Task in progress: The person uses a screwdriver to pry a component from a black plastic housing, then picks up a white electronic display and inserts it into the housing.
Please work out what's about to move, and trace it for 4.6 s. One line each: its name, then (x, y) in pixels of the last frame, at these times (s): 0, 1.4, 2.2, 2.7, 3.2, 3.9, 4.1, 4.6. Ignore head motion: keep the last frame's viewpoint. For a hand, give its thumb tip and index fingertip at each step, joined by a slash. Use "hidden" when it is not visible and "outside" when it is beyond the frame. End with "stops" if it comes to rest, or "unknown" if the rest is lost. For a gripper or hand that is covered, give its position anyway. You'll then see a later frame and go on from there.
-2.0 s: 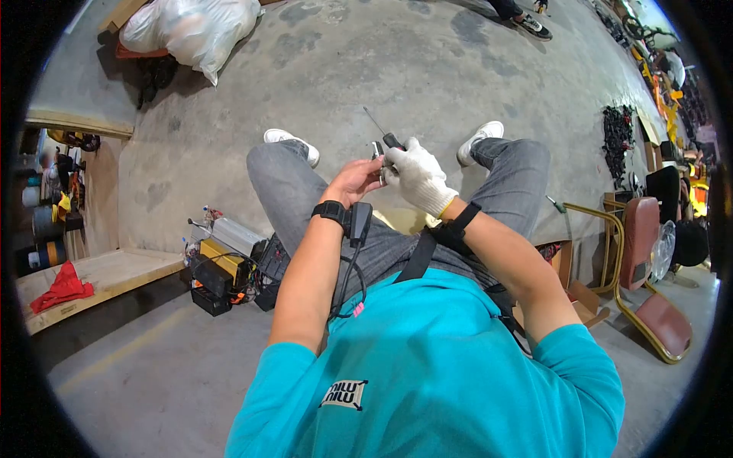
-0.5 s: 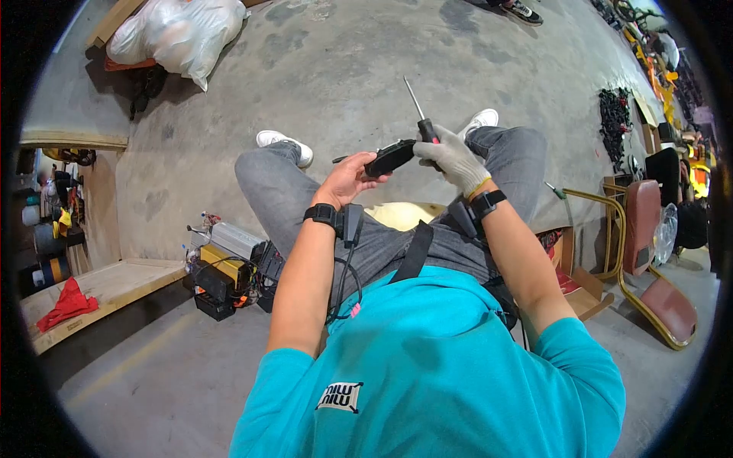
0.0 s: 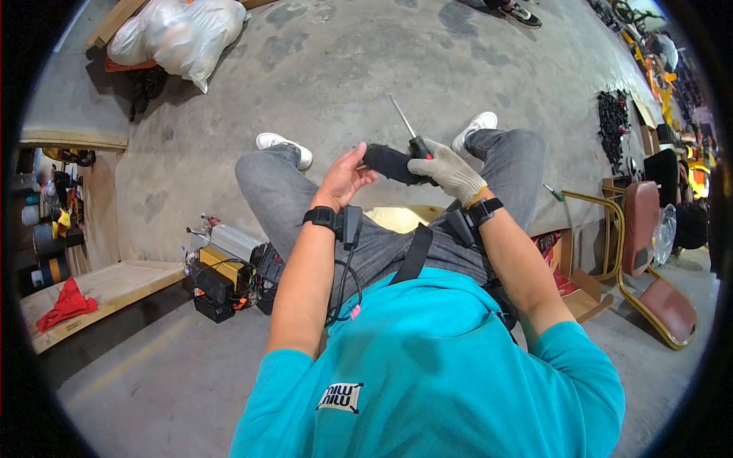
black oval plastic housing with white backing: (393, 164) (362, 155) (361, 158) (360, 158) (360, 159) (359, 160) stops
left hand: (365, 147)/(374, 154) (356, 143)/(359, 132) (356, 145)/(360, 135) (359, 147)/(359, 133) (360, 148)/(360, 133) (353, 143)/(362, 137) (353, 141)/(362, 141) (350, 139)/(359, 144)
right hand: (412, 165)/(411, 158) (441, 149)/(439, 132) (450, 144)/(444, 137) (451, 140)/(441, 145) (454, 136)/(443, 138) (450, 144)/(441, 143) stops

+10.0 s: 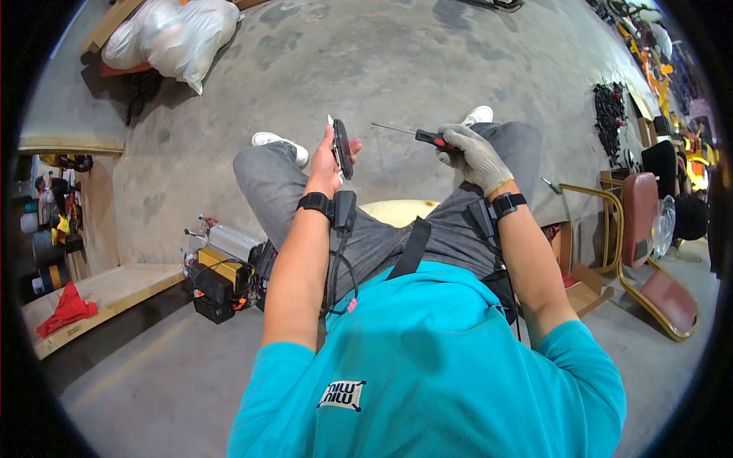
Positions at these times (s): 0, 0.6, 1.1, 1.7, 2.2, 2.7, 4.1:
black and red screwdriver: (421, 135) (427, 131) (417, 135) (416, 136) (415, 139) (412, 144) (414, 150)
black oval plastic housing with white backing: (342, 149) (329, 140) (344, 142) (356, 145) stops
left hand: (327, 126)/(346, 132) (313, 130)/(332, 126) (332, 134)/(350, 135) (345, 134)/(358, 127) (348, 137)/(355, 126) stops

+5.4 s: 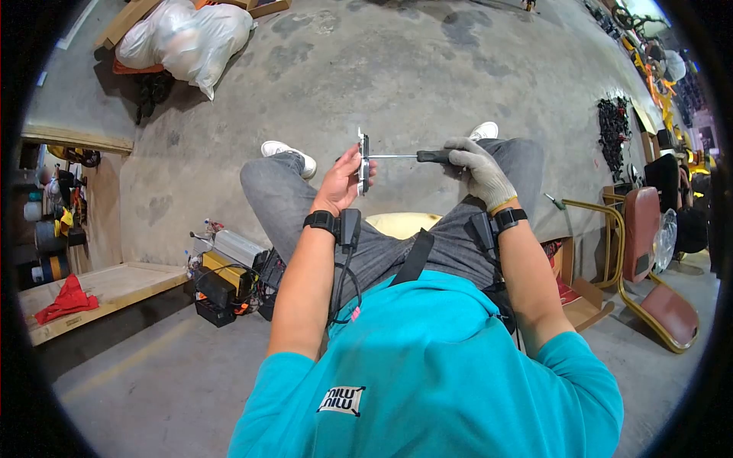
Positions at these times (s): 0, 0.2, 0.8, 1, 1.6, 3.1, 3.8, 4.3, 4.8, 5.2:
black oval plastic housing with white backing: (364, 163) (363, 163) (365, 164) (365, 164) (363, 163) (346, 157) (348, 153) (328, 154) (357, 154) (362, 153)
left hand: (357, 155)/(361, 143) (356, 154)/(361, 143) (356, 155)/(361, 144) (356, 155)/(361, 145) (355, 156)/(360, 144) (329, 147)/(356, 144) (337, 141)/(358, 141) (316, 151)/(335, 141) (346, 149)/(357, 141) (354, 151)/(355, 136)
right hand: (455, 145)/(446, 144) (447, 156)/(438, 157) (458, 142)/(448, 142) (452, 152)/(442, 151) (450, 149)/(443, 147) (451, 150)/(444, 151) (458, 148)/(452, 147) (456, 149)/(450, 144) (452, 147)/(446, 144) (448, 151)/(443, 149)

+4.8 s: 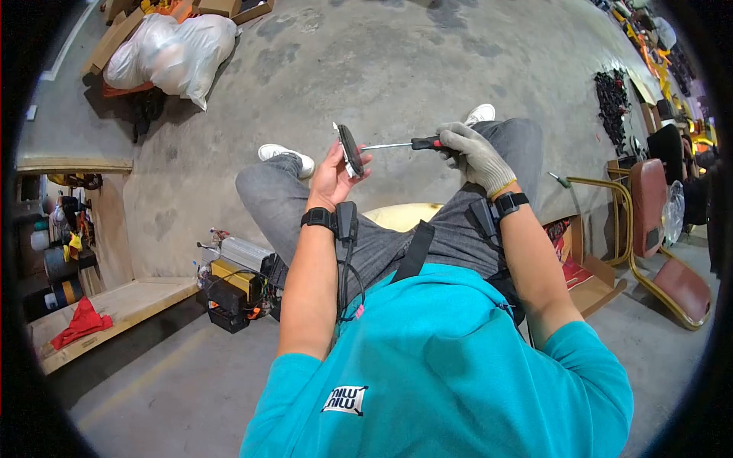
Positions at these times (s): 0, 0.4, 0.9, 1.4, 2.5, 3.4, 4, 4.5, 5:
black and red screwdriver: (417, 143) (415, 147) (415, 150) stops
right hand: (444, 133)/(438, 131) (440, 138)/(436, 136) (438, 138)/(435, 141) (441, 135)/(435, 146) (439, 139)/(433, 143) (440, 144)/(433, 148) (444, 137)/(436, 136) (440, 143)/(432, 141) (439, 146)/(432, 143)

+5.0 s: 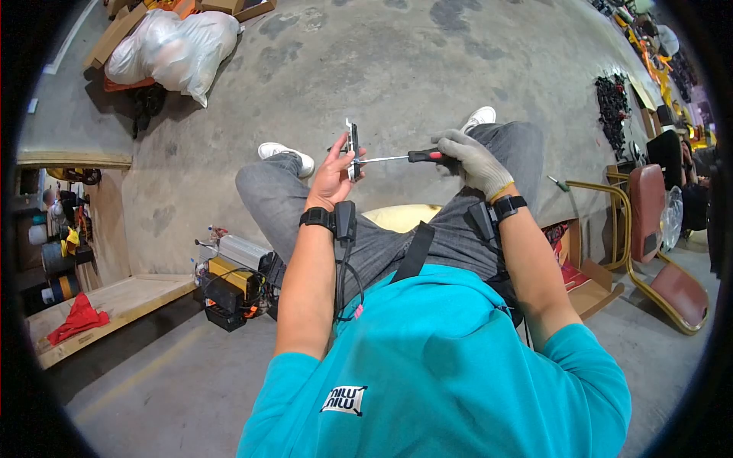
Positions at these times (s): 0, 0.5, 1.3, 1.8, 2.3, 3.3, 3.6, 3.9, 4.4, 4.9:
black and red screwdriver: (413, 156) (414, 152) (413, 155) (419, 147) (420, 148) (429, 132) (434, 120) (439, 114) (448, 122) (438, 127)
black oval plastic housing with white backing: (353, 150) (352, 150) (351, 150) (341, 151) (342, 149) (338, 152) (338, 151) (342, 149) (348, 144) (345, 139)
left hand: (350, 151)/(348, 133) (349, 151)/(346, 133) (348, 150)/(345, 134) (337, 147)/(342, 140) (338, 151)/(349, 142) (337, 149)/(345, 146) (334, 145)/(345, 142) (327, 141)/(350, 137) (336, 138)/(352, 134) (331, 134)/(349, 130)
right hand: (440, 148)/(433, 145) (442, 141)/(434, 136) (440, 144)/(434, 143) (447, 137)/(440, 139) (447, 136)/(441, 140) (457, 128)/(450, 135) (459, 124)/(450, 132) (459, 121)/(449, 128) (461, 129)/(449, 130) (445, 127)/(441, 135)

